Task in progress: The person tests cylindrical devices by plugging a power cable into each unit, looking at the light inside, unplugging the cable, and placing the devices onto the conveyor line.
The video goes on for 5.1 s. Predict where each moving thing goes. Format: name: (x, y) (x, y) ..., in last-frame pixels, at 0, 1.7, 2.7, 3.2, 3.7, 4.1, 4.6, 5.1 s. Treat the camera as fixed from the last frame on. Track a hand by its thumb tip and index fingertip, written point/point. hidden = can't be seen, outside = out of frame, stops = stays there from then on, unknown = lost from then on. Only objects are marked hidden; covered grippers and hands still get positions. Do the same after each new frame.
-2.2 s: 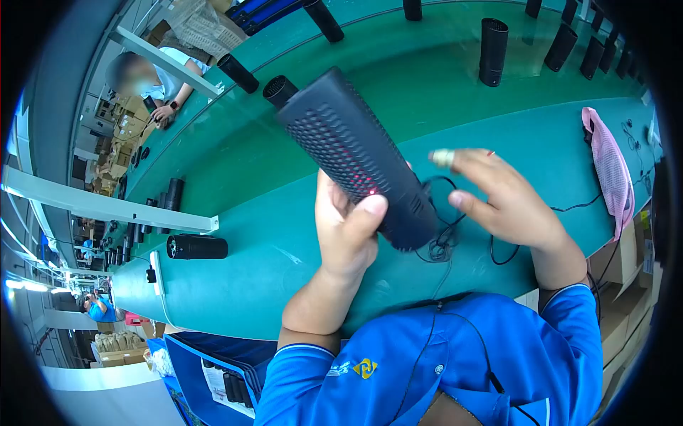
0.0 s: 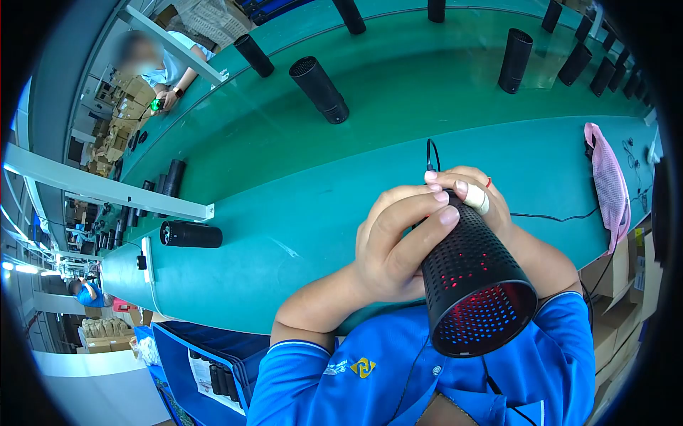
black perforated cylindrical device: hidden (460, 284) (461, 287) (458, 289) (430, 307) (461, 312) (455, 301) (448, 288)
black power cable: hidden (415, 154) (413, 156) (408, 158) (428, 173) (438, 181) (417, 175) (412, 179)

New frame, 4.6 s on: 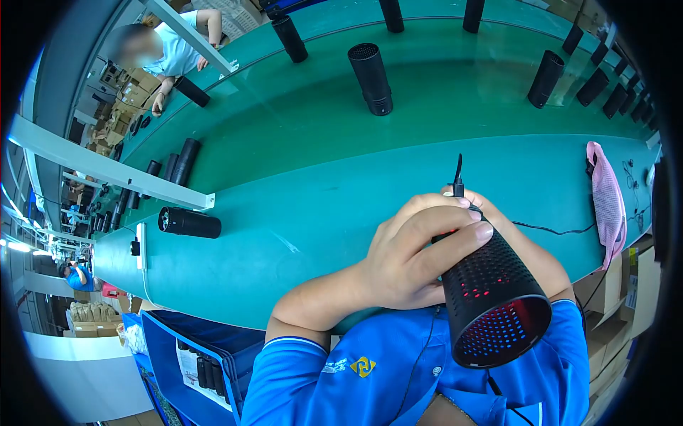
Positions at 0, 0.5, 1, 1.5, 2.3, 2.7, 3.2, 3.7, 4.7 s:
black perforated cylindrical device: (491, 290) (484, 278) (374, 175) (341, 198) (306, 153) (315, 109) (324, 89) (337, 86) (337, 86)
black perforated cylindrical device: (186, 161) (186, 161) (186, 161) (186, 161) (186, 161) (186, 161) (186, 161) (186, 161) (203, 153)
black power cable: (459, 170) (455, 173) (455, 217) (492, 236) (541, 238) (473, 422) (472, 356) (497, 269) (452, 206)
left hand: (474, 266)/(488, 230) (457, 260)/(465, 207) (391, 202)/(377, 135) (354, 266)/(353, 136) (289, 155)/(313, 115) (316, 105)/(297, 99) (333, 91)/(305, 80) (262, 111)/(238, 110) (201, 167)/(198, 168)
right hand: (450, 222)/(437, 200) (442, 216)/(439, 217) (457, 224)/(450, 206) (498, 239)/(500, 218) (587, 212)/(576, 213) outside (600, 333)/(605, 303) (573, 241)/(565, 211) (456, 197)/(447, 201)

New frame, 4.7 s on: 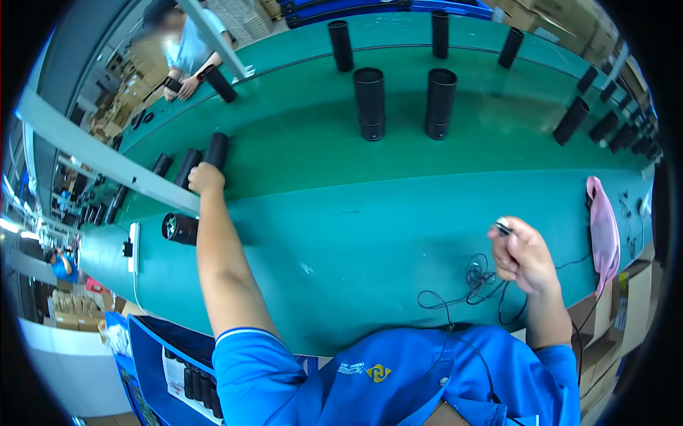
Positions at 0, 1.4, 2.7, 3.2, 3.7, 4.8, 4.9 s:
black perforated cylindrical device: (216, 154) (429, 303) (452, 205) (453, 213) (464, 216) (491, 298) (492, 302)
black power cable: (504, 240) (486, 273) (485, 255) (481, 274) (488, 263) (467, 204) (469, 204)
left hand: (209, 169)/(205, 170) (465, 309)/(480, 230) (433, 256)/(433, 178) (446, 279)/(446, 188) (424, 243)/(444, 179) (463, 282)/(479, 239) (466, 284)/(483, 243)
right hand: (510, 232)/(497, 235) (488, 276)/(497, 287) (478, 269)/(482, 252) (462, 292)/(476, 280) (472, 283)/(476, 271) (452, 266)/(468, 222) (453, 267)/(470, 226)

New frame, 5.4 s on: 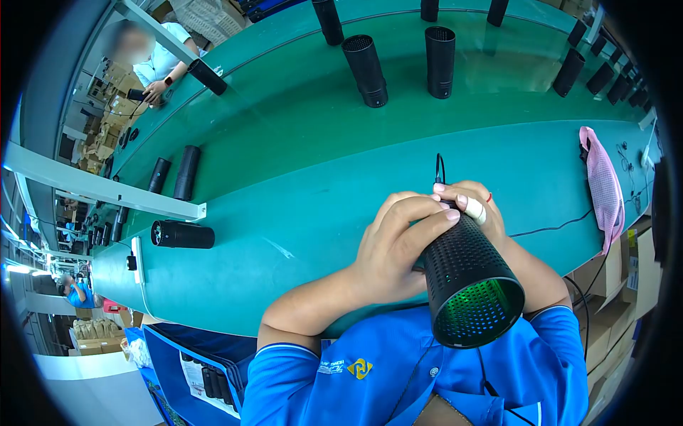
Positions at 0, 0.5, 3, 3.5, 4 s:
black perforated cylindrical device: (470, 277) (463, 279) (441, 290) (433, 292) (418, 297)
black power cable: (440, 164) (435, 166) (414, 172) (407, 172) (393, 170)
left hand: (449, 251)/(456, 216) (444, 251)/(450, 217) (419, 259)/(425, 230) (412, 261)/(416, 231) (403, 263)/(398, 232)
right hand: (435, 229)/(444, 198) (431, 230)/(439, 200) (409, 237)/(414, 205) (402, 241)/(408, 208) (408, 241)/(419, 202)

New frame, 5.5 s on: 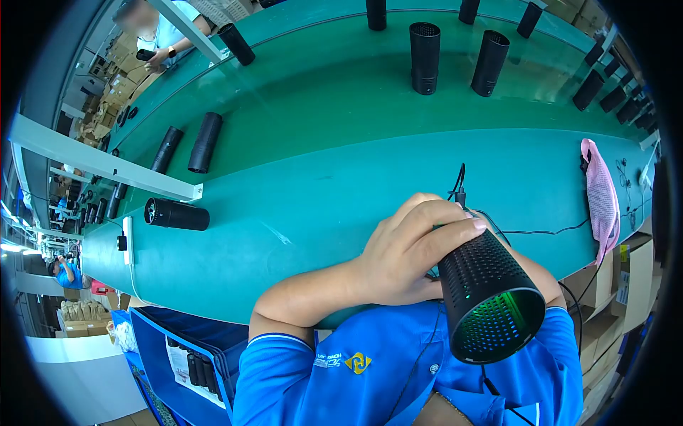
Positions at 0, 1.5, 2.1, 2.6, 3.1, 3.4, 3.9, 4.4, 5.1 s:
black perforated cylindrical device: (486, 290) (319, 165) (315, 52) (329, 64) stops
black perforated cylindrical device: (205, 143) (205, 143) (205, 143) (205, 144) (234, 98) (297, 123) (319, 140) (325, 168) (308, 150)
black power cable: (461, 179) (452, 235) (533, 157) (493, 178) (440, 195) (428, 219) (415, 216) (406, 221) (413, 206)
left hand: (462, 252)/(477, 225) (374, 237)/(356, 150) (324, 64)/(303, 59) (241, 113)/(210, 107) (221, 114)/(255, 90) (276, 145)/(332, 95) (306, 187)/(357, 130) (370, 252)/(365, 146) (322, 188)/(346, 140)
right hand: (436, 220)/(423, 216) (444, 216)/(440, 195) (540, 128)/(519, 133) (499, 175)/(478, 176) (444, 194)/(435, 202) (431, 221)/(432, 225) (420, 214)/(423, 231) (412, 221)/(419, 230) (412, 219)/(405, 180)

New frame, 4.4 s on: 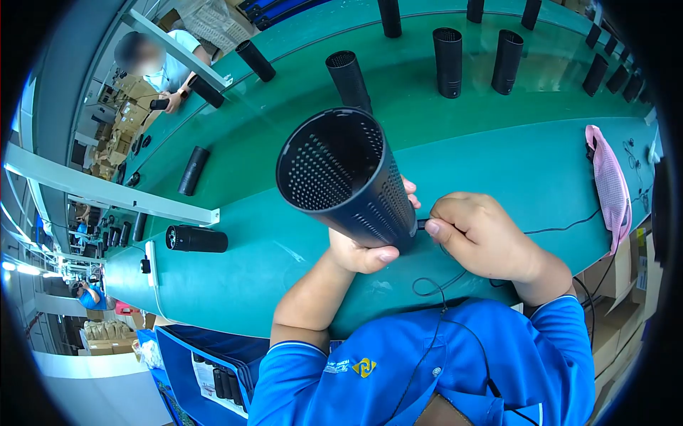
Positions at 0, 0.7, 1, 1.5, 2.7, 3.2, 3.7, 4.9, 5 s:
black perforated cylindrical device: (352, 183) (337, 167) (338, 170) (326, 174) (422, 272) (429, 280) (429, 278) (419, 271) (419, 271)
black power cable: (427, 225) (432, 210) (427, 210) (422, 218) (397, 158) (393, 158) (389, 158) stops
left hand: (397, 255)/(384, 159) (348, 201)/(366, 155) (364, 213)/(361, 161) (354, 220)/(353, 161) (414, 250)/(392, 201) (414, 255)/(398, 215) unknown
right hand: (432, 224)/(440, 232) (432, 223)/(423, 187) (422, 221)/(416, 187) (412, 233)/(422, 234) (409, 237)/(397, 181) unknown

